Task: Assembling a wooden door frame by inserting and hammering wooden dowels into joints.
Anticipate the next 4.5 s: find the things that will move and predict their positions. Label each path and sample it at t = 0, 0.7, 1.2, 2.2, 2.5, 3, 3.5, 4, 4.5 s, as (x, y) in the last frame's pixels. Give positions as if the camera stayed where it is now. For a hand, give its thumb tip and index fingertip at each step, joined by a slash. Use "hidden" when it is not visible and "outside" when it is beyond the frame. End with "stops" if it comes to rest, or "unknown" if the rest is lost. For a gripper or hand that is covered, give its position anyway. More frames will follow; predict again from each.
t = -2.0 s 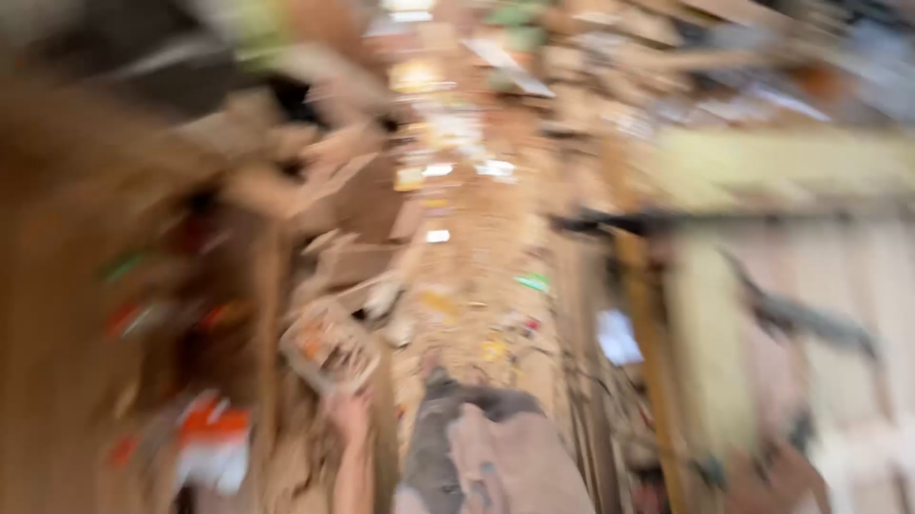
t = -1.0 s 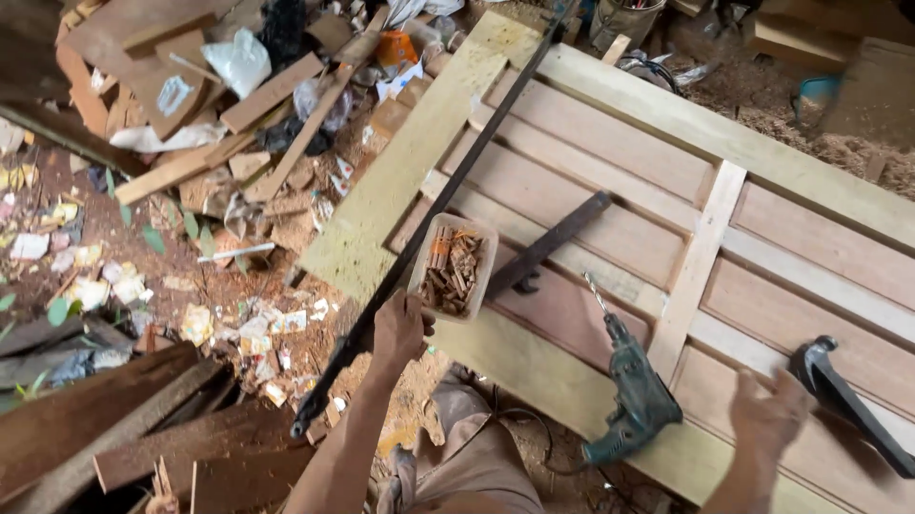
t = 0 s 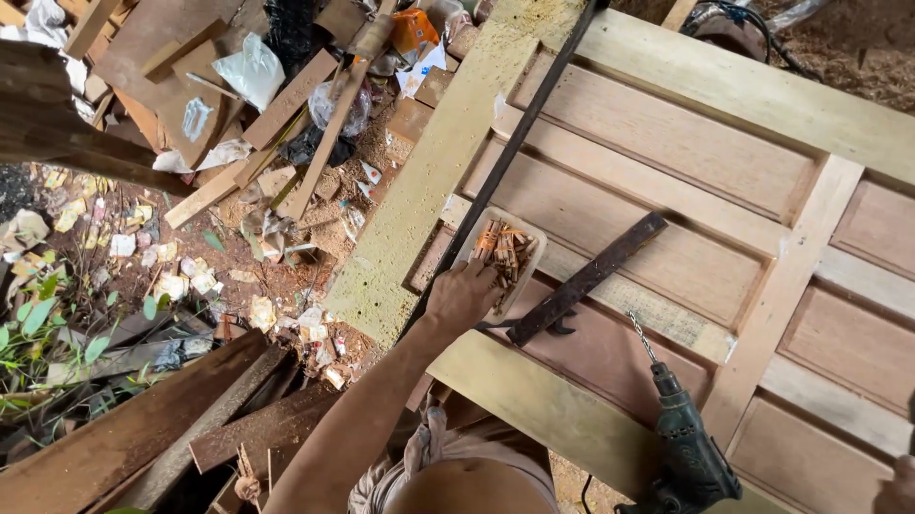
black claw hammer: (761, 429) (581, 410) (578, 434) stops
dark flat wooden bar: (588, 278) (588, 278) (598, 279) (508, 364) (506, 361) (506, 361) (506, 361) (501, 366) (419, 295)
small wooden dowel: hidden (475, 284) (370, 324) hidden hidden hidden hidden hidden hidden
small wooden dowel: hidden hidden hidden hidden hidden hidden (438, 299) (401, 298) (334, 262)
left hand: (500, 291)/(491, 278) (471, 290)/(480, 279) (370, 332)/(365, 321) (215, 221)/(193, 215) (354, 266)/(350, 253) (383, 294)/(386, 288) (426, 314)/(433, 294) (396, 286)/(402, 292) (340, 268)/(343, 257)
right hand: (884, 443)/(863, 436) (556, 418)/(583, 425) (532, 304)/(558, 315) (465, 384)/(493, 394) (472, 305)/(475, 300) (461, 281)/(460, 274) (444, 308)/(453, 301) (466, 355)/(515, 364) (377, 318)/(404, 306)

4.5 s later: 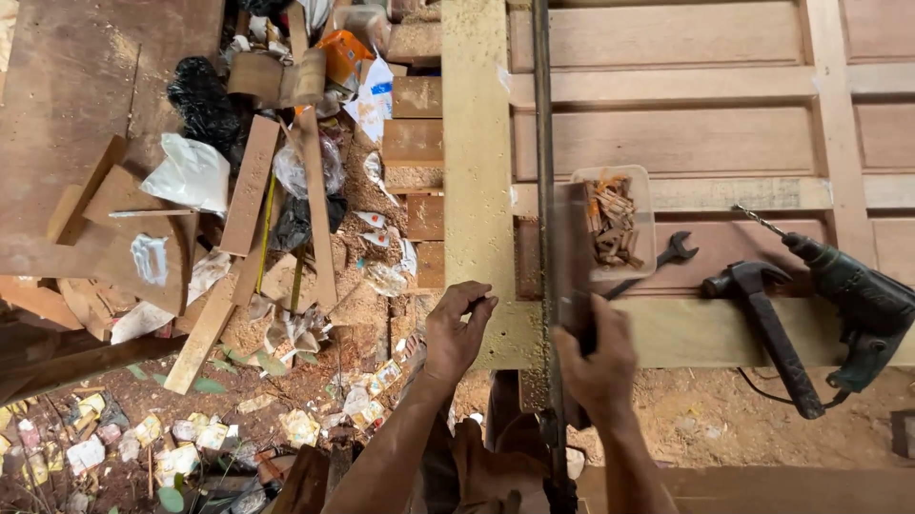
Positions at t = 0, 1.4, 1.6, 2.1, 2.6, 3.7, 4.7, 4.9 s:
black claw hammer: (771, 331) (793, 322) (783, 342) (477, 311) (471, 300) (468, 300) (532, 404) (531, 420)
dark flat wooden bar: (573, 286) (693, 275) stops
small wooden dowel: (482, 300) (446, 253) (437, 258) (439, 268) (442, 269) (446, 275) (502, 322) (505, 320)
left hand: (494, 302)/(488, 289) (456, 255)/(453, 251) (443, 259)/(442, 255) (438, 268)/(439, 263) (441, 270)/(440, 264) (443, 277)/(444, 272) (502, 328)/(507, 324) (508, 327)/(512, 322)
right hand: (566, 328)/(586, 300) (773, 342)/(798, 358) (717, 352)/(752, 373) (470, 334)/(483, 307) (460, 321)/(472, 296) (454, 327)/(471, 301) (506, 429)/(534, 411) (504, 448)/(534, 432)

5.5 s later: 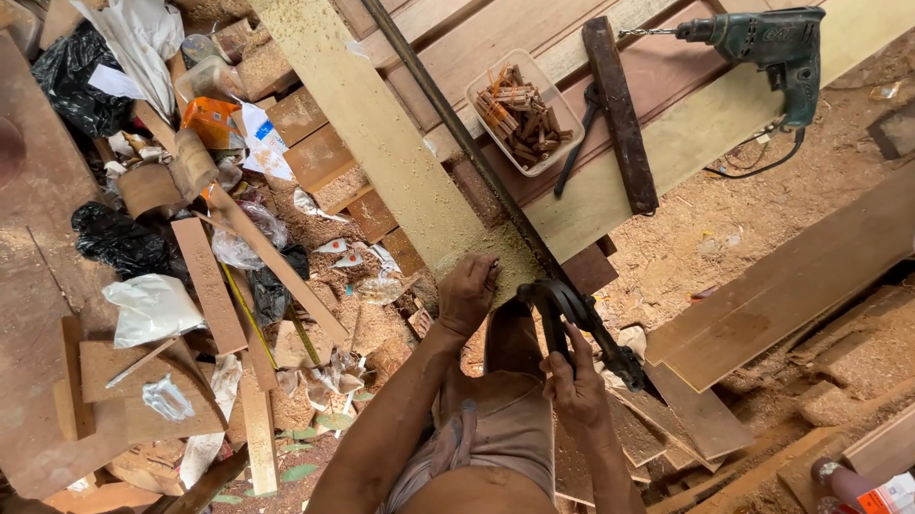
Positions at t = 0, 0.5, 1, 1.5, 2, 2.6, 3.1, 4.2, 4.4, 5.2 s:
black claw hammer: (556, 321) (528, 291) (532, 283) (530, 284) (528, 284) (554, 290) (546, 290) (526, 293) (524, 288) (596, 236)
left hand: (498, 267)/(494, 257) (496, 268)/(494, 260) (483, 278)/(464, 251) (476, 299)/(469, 297) (475, 302)/(474, 299) (477, 308)/(477, 304) (473, 310)/(478, 305) (475, 311)/(456, 316) (473, 310)/(459, 313) (425, 269)/(419, 285)
right hand: (555, 358)/(569, 322) (525, 332)/(532, 294) (537, 336)/(545, 295) (534, 338)/(538, 297) (534, 332)/(538, 293) (552, 336)/(558, 303) (546, 336)/(551, 302) (531, 334)/(535, 300) (527, 331)/(533, 294) (603, 267)/(611, 235)

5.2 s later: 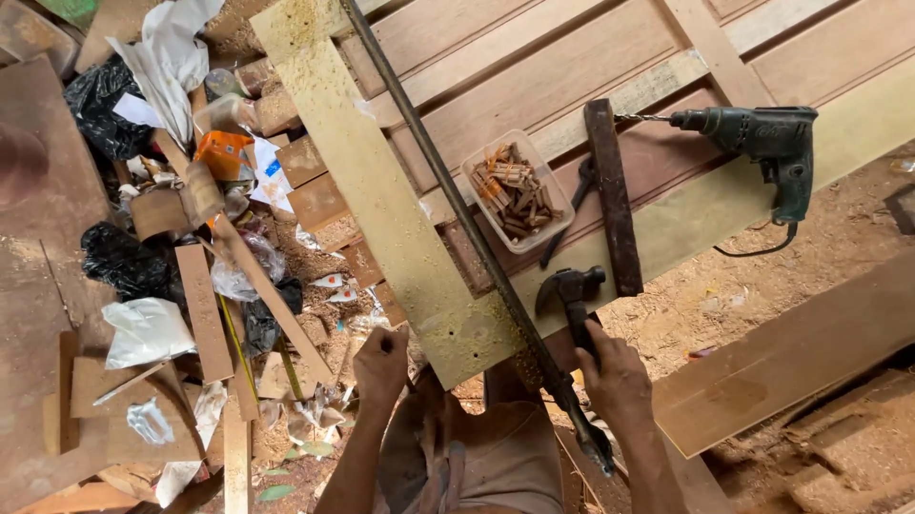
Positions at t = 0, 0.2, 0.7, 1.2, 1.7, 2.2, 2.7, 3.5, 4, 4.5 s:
black claw hammer: (578, 318) (580, 331) (573, 333) (573, 333) (573, 333) (571, 329) (577, 322) (580, 343) stops
small wooden dowel: hidden hidden hidden (532, 223) (493, 327) (456, 331) hidden hidden hidden hidden
bundle of wooden dowels with orange band: hidden hidden hidden hidden hidden hidden hidden (524, 170) (572, 167) (542, 195)
left hand: (406, 333)/(399, 349) (424, 306)/(402, 299) (423, 296)/(404, 294) (422, 299)/(397, 295) (497, 338)/(484, 315) (459, 331)/(461, 326) (264, 342)/(290, 328) (427, 303)/(425, 304) (509, 211)/(462, 180) (506, 227)/(472, 188)
right hand: (581, 353)/(592, 320) (577, 305)/(584, 292) (539, 195)/(543, 191) (546, 219)/(548, 214) (506, 316)/(502, 320) (559, 337)/(570, 329) (562, 307)/(576, 297) (532, 191)/(543, 182) (570, 194)/(587, 190) (546, 225)/(561, 211)

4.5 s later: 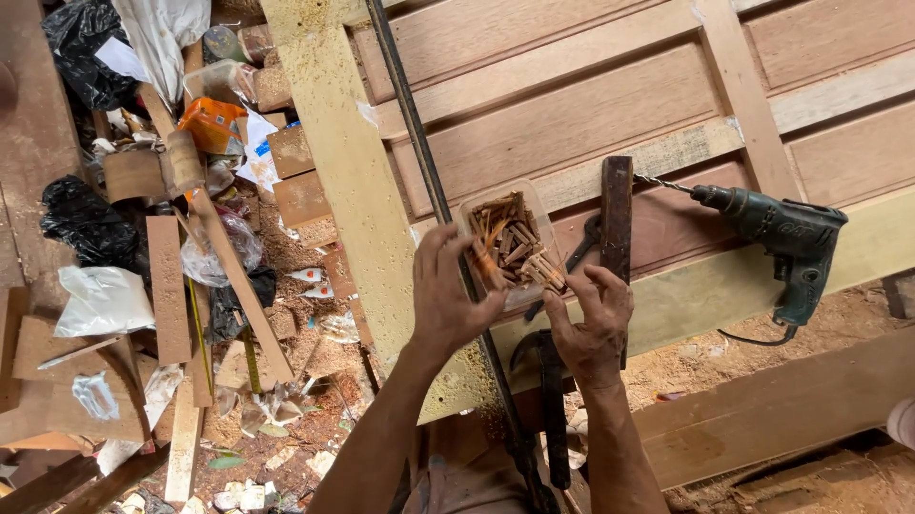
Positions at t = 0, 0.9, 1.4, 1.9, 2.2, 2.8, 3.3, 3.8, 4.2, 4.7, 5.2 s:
clear plastic tub of dowels: (512, 251) (509, 236) (507, 234) (512, 225) stops
bundle of wooden dowels with orange band: (546, 274) (507, 268) stops
small wooden dowel: hidden hidden hidden hidden (541, 256) (513, 337) (549, 241) hidden hidden hidden hidden
small wooden dowel: hidden hidden hidden hidden hidden hidden hidden hidden hidden (520, 255) (495, 280)
left hand: (501, 286)/(472, 239) (539, 300)/(503, 252) (531, 294)/(500, 253) (537, 284)/(501, 242) (536, 296)/(503, 256) (514, 341)/(512, 331) (262, 364)/(269, 349) (381, 307)/(358, 301) (386, 306)/(362, 301) (477, 297)/(461, 274) (482, 276)/(497, 272)
right hand: (544, 291)/(563, 279) (537, 244)/(540, 234) (524, 240)/(532, 228) (525, 227)/(528, 222) (539, 262)/(545, 250) (515, 336)/(511, 323) (543, 247)/(543, 238) (513, 227)/(527, 218) (518, 225)/(523, 217) (525, 259)/(529, 249) (541, 311)/(547, 300)

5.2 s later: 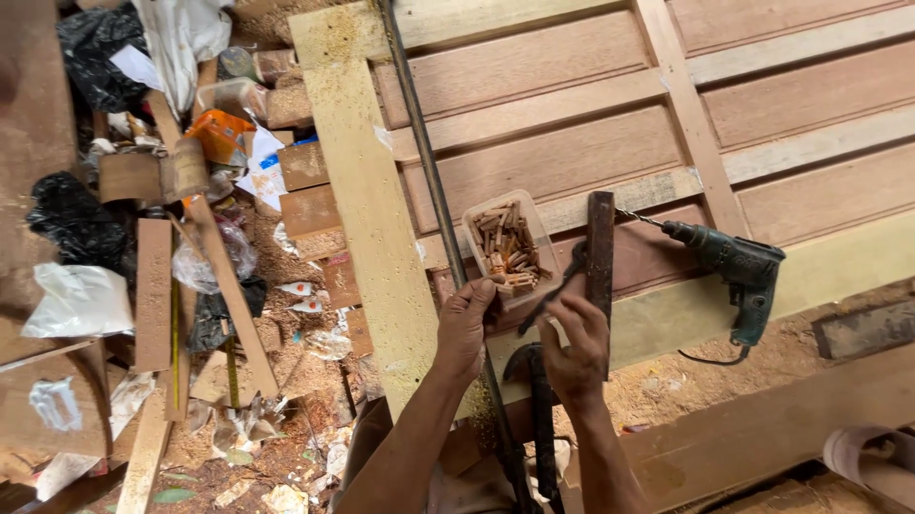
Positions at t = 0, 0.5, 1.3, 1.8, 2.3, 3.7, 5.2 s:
black claw hammer: (542, 413) (545, 403) (475, 424) (505, 492) (486, 482) (486, 492) outside
small wooden dowel: (502, 288) (431, 336) (408, 399) (427, 407) (435, 419) hidden hidden
left hand: (491, 284)/(503, 282) (422, 328)/(423, 323) (416, 403)/(418, 400) (438, 411)/(436, 409) (442, 420)/(441, 409) (413, 432)/(376, 390) (420, 430)/(419, 429)
right hand: (540, 320)/(547, 309) (527, 409)/(565, 377) (468, 462)/(464, 452) outside outside/(472, 509) outside outside

